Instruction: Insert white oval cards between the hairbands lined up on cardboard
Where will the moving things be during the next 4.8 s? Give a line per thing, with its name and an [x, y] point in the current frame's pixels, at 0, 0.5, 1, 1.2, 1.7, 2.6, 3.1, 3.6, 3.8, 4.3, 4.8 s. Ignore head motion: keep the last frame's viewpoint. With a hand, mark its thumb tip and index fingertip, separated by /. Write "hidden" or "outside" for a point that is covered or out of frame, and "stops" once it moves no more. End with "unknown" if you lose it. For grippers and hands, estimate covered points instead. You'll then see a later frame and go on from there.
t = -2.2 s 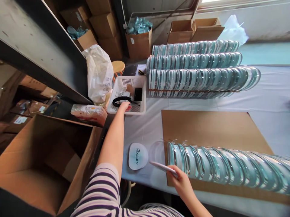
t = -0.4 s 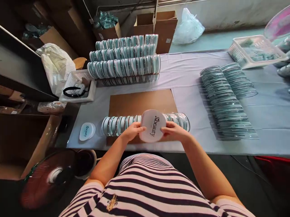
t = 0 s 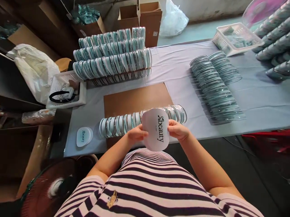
stack of white oval cards: [155, 129] [155, 124] [155, 116] [151, 116] [172, 99] [175, 102] [174, 101] [179, 101] [180, 102] [180, 103] [171, 103]
white oval card: hidden hidden [157, 115] [159, 115] [196, 128] [182, 118] hidden hidden hidden hidden hidden
white oval card: hidden hidden hidden hidden hidden hidden hidden hidden hidden [181, 102] [201, 108]
left hand: [147, 131]/[154, 127] [153, 127]/[154, 124] [153, 119]/[153, 116] [155, 119]/[155, 117] [170, 102]/[171, 98] [173, 104]/[173, 101] [176, 104]/[175, 101] [178, 103]/[177, 102] [178, 103]/[177, 102] [179, 107]/[177, 103] [170, 106]/[170, 102]
right hand: [165, 126]/[160, 127] [165, 122]/[162, 119] [166, 122]/[172, 113] [164, 122]/[165, 116] [201, 131]/[198, 130] [182, 124]/[180, 125] [184, 114]/[180, 116] [182, 117]/[183, 124] [182, 115]/[182, 123] [195, 110]/[195, 107] [202, 114]/[199, 116]

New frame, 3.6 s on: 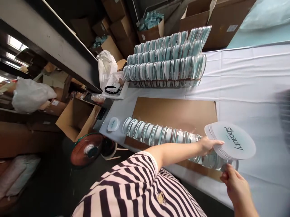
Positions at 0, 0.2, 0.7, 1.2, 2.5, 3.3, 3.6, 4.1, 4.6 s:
stack of white oval cards: [231, 140] [231, 142] [230, 145] [213, 137] [206, 134] [190, 124] [191, 127] stops
white oval card: hidden hidden [233, 145] [278, 177] hidden hidden hidden hidden hidden
white oval card: hidden hidden hidden hidden [208, 133] [217, 174] [194, 156] [196, 151] hidden
left hand: [227, 143]/[225, 139] [227, 143]/[226, 140] [225, 149]/[225, 143] [209, 141]/[211, 135] [205, 137]/[206, 131] [189, 129]/[190, 124] [189, 131]/[190, 126] stops
right hand: [226, 164]/[224, 173] [227, 162]/[222, 171] [260, 170]/[264, 164] [275, 191]/[265, 186] [203, 160]/[200, 164] [220, 185]/[219, 182] [194, 165]/[193, 165] [193, 158]/[191, 158] [185, 153]/[185, 157]

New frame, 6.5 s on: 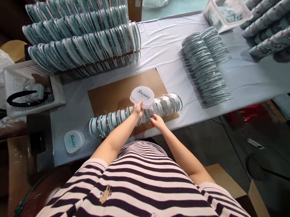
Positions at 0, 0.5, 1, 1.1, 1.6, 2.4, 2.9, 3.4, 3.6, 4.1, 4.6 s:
stack of white oval cards: [142, 97] [142, 98] [143, 97] [144, 97] [134, 107] [132, 99] [133, 100] [134, 100] [126, 103] [123, 101] [123, 101]
white oval card: hidden hidden hidden [145, 96] [141, 107] [143, 113] [145, 115] hidden hidden hidden hidden
white oval card: hidden hidden hidden hidden hidden hidden hidden [134, 99] [132, 103] [143, 128] [142, 128]
left hand: [142, 100]/[141, 96] [143, 100]/[140, 96] [144, 100]/[144, 97] [145, 100]/[145, 98] [140, 111]/[139, 109] [132, 102]/[131, 98] [132, 103]/[131, 99] [134, 104]/[133, 101] [132, 106]/[131, 104] [123, 102]/[121, 99] [123, 103]/[122, 99]
right hand: [151, 118]/[150, 117] [147, 119]/[148, 118] [149, 115]/[149, 117] [152, 114]/[152, 114] [144, 113]/[145, 109] [144, 120]/[146, 120] [146, 121]/[145, 122] [148, 104]/[149, 101] [137, 107]/[139, 102] [145, 134]/[145, 133] [144, 132]/[143, 132]

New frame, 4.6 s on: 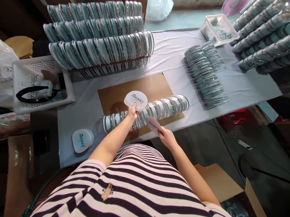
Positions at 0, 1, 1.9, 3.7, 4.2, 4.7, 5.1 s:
stack of white oval cards: [136, 101] [137, 101] [131, 108] [121, 109] [123, 110] [119, 104] [119, 105]
white oval card: [155, 126] [147, 117] hidden hidden hidden hidden hidden
white oval card: hidden [137, 100] [145, 107] hidden hidden hidden hidden
white oval card: hidden hidden hidden [127, 106] [135, 109] [134, 132] [132, 126]
left hand: [136, 102]/[134, 99] [137, 103]/[135, 100] [134, 108]/[132, 105] [126, 112]/[124, 111] [126, 111]/[126, 107] [117, 105]/[117, 103] [118, 106]/[118, 104]
right hand: [157, 130]/[156, 130] [149, 123]/[148, 123] [149, 113]/[148, 111] [131, 114]/[129, 104] [142, 110]/[142, 109] [136, 134]/[136, 132] [134, 127]/[135, 128]

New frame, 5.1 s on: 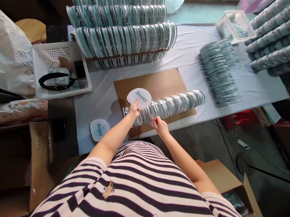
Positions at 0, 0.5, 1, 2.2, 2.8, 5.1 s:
stack of white oval cards: [139, 98] [140, 98] [140, 99] [133, 100] [132, 101] hidden
white oval card: hidden hidden [141, 98] [142, 119] hidden hidden
right hand: [153, 120]/[154, 121] [148, 120]/[148, 118] [150, 112]/[150, 114] [143, 122]/[144, 123] [140, 120]/[137, 122] unknown

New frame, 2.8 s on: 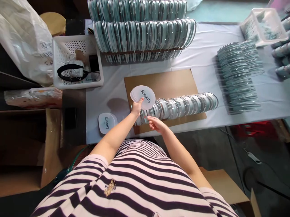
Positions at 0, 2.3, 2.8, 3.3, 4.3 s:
stack of white oval cards: [143, 97] hidden hidden [134, 101] [111, 125]

